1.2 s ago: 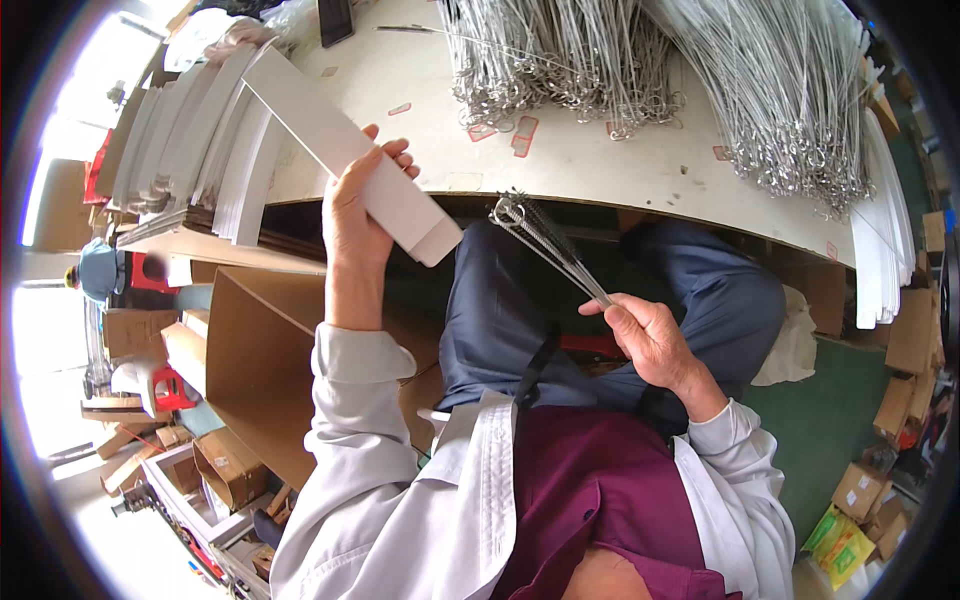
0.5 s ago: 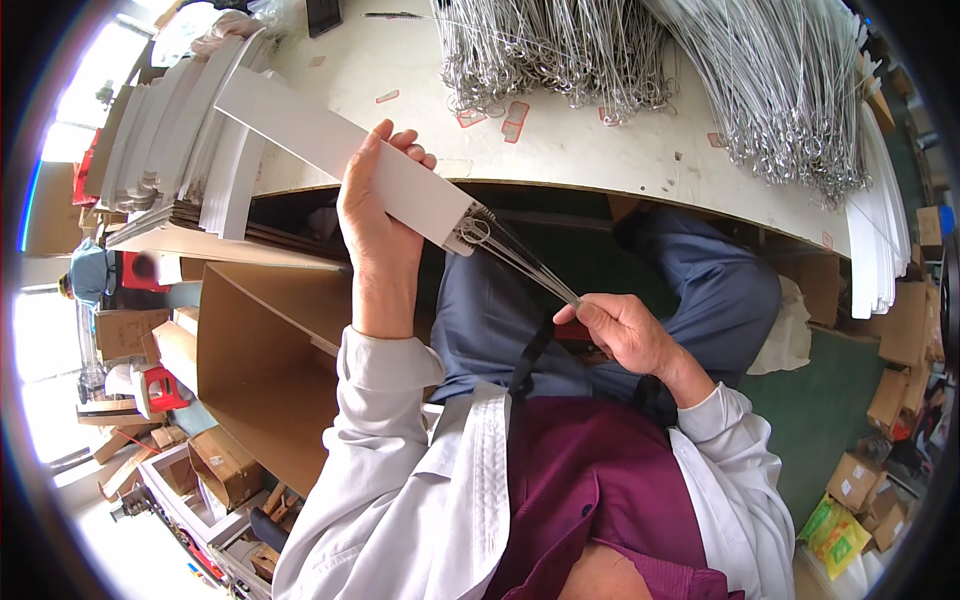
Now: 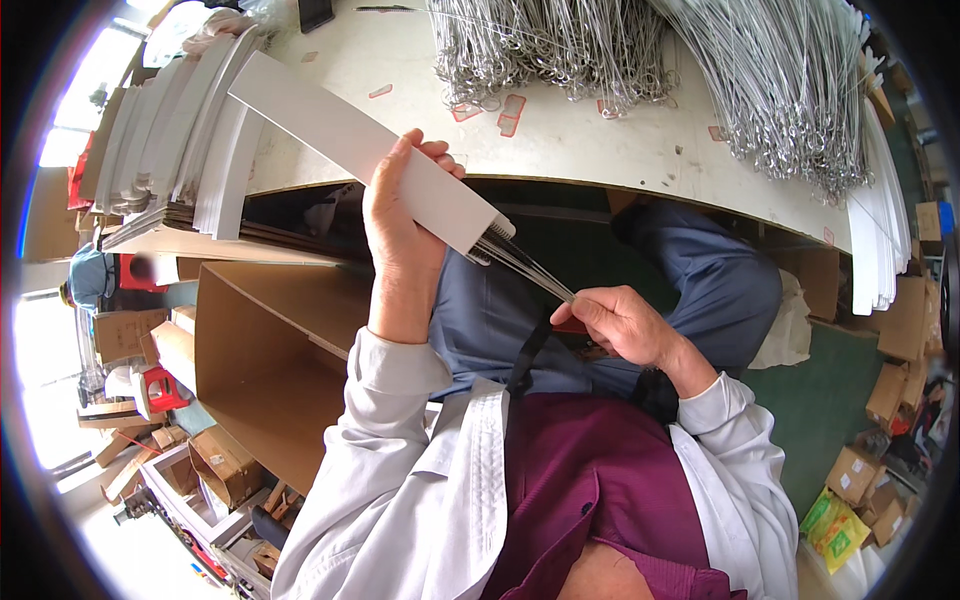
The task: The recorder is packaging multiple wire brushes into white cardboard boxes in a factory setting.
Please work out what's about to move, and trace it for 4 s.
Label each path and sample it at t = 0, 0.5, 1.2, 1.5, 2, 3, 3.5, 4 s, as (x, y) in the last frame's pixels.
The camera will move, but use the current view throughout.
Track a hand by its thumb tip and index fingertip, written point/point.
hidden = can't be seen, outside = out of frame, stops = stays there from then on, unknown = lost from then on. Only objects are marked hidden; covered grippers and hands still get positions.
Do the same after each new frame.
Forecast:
long white cardboard box: (365, 151) (403, 182) (458, 202) (484, 242) (490, 304) (540, 319) (544, 317) (551, 313)
small bundle of wire brushes: (510, 255) (553, 267) (575, 267) (585, 267) (601, 268) hidden hidden hidden
left hand: (399, 142)/(420, 134) (420, 163)/(450, 170) (499, 205)/(530, 210) (540, 317)/(551, 269) (524, 308)/(538, 252) (558, 328)/(560, 269) (556, 337)/(551, 269) (576, 326)/(570, 265)
right hand: (572, 302)/(559, 326) (563, 279)/(572, 260) (561, 231)/(566, 245) (585, 255)/(595, 258) (623, 245)/(612, 254) (599, 264)/(595, 266) (595, 298)/(579, 283) (592, 298)/(578, 284)

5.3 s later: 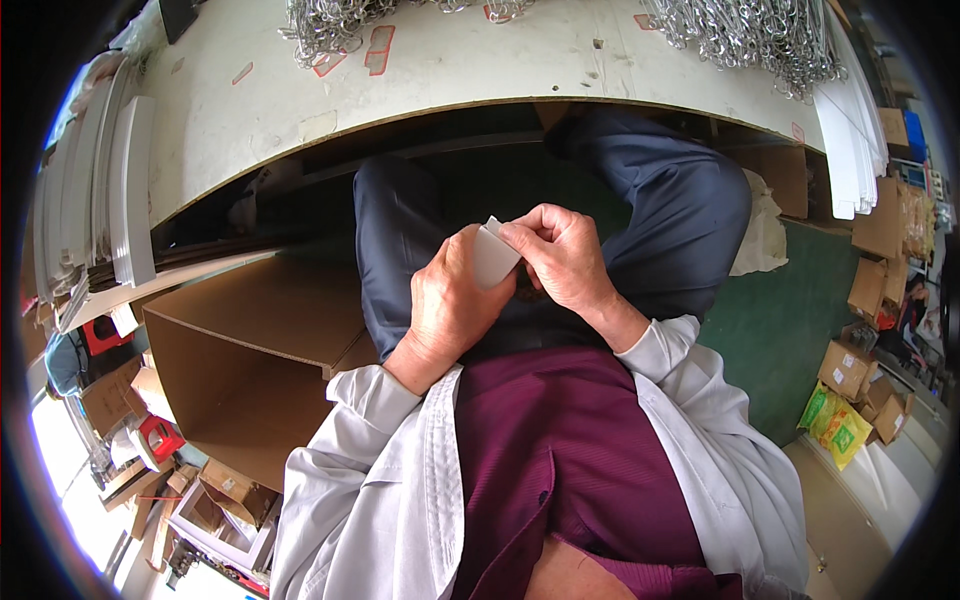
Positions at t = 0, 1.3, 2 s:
long white cardboard box: (487, 262) (450, 286) (131, 173)
left hand: (511, 266)/(480, 227) (464, 297)/(445, 264) (147, 175)/(136, 177)
right hand: (503, 226)/(509, 237) (505, 215)/(493, 184) (529, 70)/(528, 64)

